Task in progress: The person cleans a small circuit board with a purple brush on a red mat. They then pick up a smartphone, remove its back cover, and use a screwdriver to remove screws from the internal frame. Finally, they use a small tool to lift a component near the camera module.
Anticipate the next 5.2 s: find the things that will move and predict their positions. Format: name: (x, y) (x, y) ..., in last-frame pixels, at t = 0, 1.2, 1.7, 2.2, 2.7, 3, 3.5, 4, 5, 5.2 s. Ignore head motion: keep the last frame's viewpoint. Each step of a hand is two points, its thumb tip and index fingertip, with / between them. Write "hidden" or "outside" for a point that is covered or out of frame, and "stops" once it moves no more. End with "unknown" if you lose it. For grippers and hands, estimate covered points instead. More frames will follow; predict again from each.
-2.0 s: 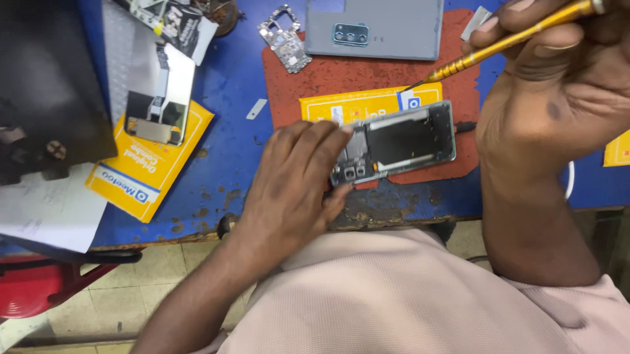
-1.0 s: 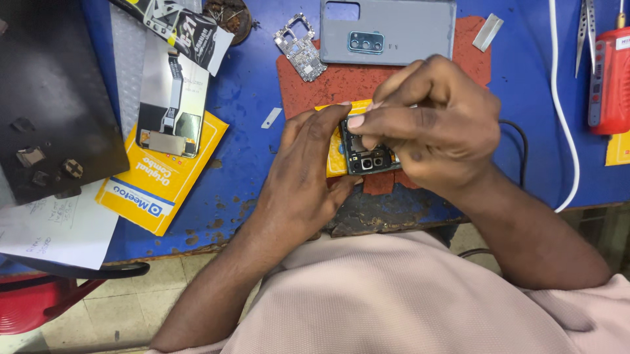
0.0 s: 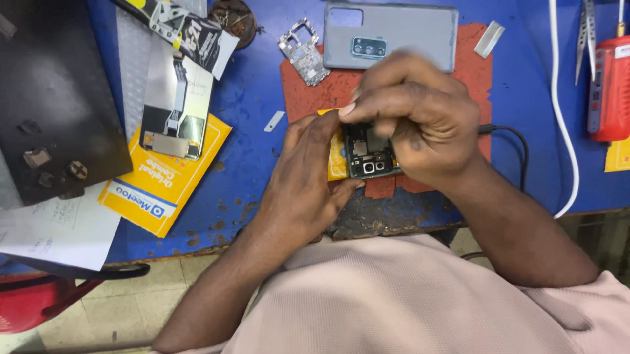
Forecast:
opened smartphone without back cover: (406, 141) (405, 141) (405, 140) (405, 142) (413, 150) stops
gold precision screwdriver: hidden hidden hidden hidden (379, 114) (385, 112) (366, 118) (367, 118) hidden hidden
left hand: (356, 184)/(340, 110) (356, 184)/(342, 110) (358, 182)/(343, 110) (353, 172)/(344, 102) (342, 116)/(345, 105) (354, 137)/(352, 118) (359, 159)/(350, 115) (360, 159)/(347, 118) (355, 154)/(355, 106) (355, 152)/(355, 108)
right hand: (384, 110)/(354, 111) (384, 105)/(359, 106) (371, 107)/(359, 100) (377, 111)/(363, 103) (392, 112)/(390, 94) (395, 109)/(396, 87) (382, 111)/(376, 97) (386, 108)/(377, 99) (373, 114)/(350, 120) (387, 115)/(353, 118)

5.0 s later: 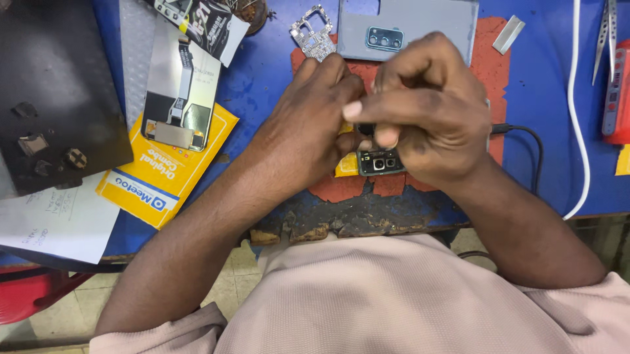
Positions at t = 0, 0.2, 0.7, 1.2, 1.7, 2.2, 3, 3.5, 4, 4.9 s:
gold precision screwdriver: hidden hidden hidden hidden hidden (375, 109) (368, 138) (365, 154) (365, 160) (366, 171)
left hand: (358, 146)/(360, 98) (358, 144)/(360, 99) (360, 146)/(365, 95) (360, 148)/(359, 100) (359, 150)/(359, 103) (355, 145)/(357, 107) (360, 128)/(357, 116) (360, 123)/(349, 113) (360, 123)/(364, 110) (376, 65)/(371, 53)
right hand: (379, 104)/(356, 106) (393, 105)/(358, 105) (382, 105)/(359, 101) (389, 112)/(359, 105) (372, 117)/(362, 92) (395, 105)/(387, 91) (392, 123)/(390, 111) (387, 155)/(368, 158) (380, 143)/(369, 136) (363, 167)/(334, 186)

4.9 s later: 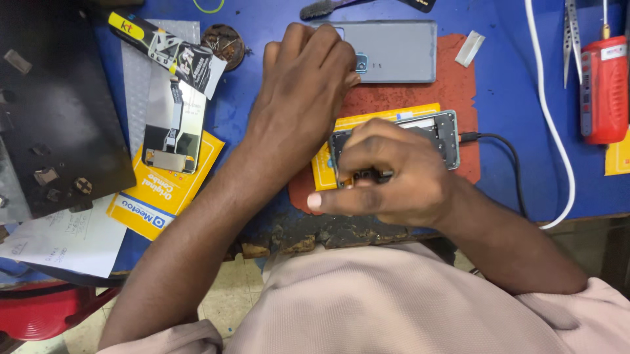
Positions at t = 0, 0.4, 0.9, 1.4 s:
gold precision screwdriver: (344, 184) (351, 172) (351, 144) (349, 148)
left hand: (357, 80)/(351, 69) (399, 62)/(401, 49) (343, 141)/(343, 127) (344, 148)/(345, 137)
right hand: (343, 180)/(312, 199) (343, 187)/(326, 186) (382, 159)/(344, 158) (380, 148)/(348, 153)

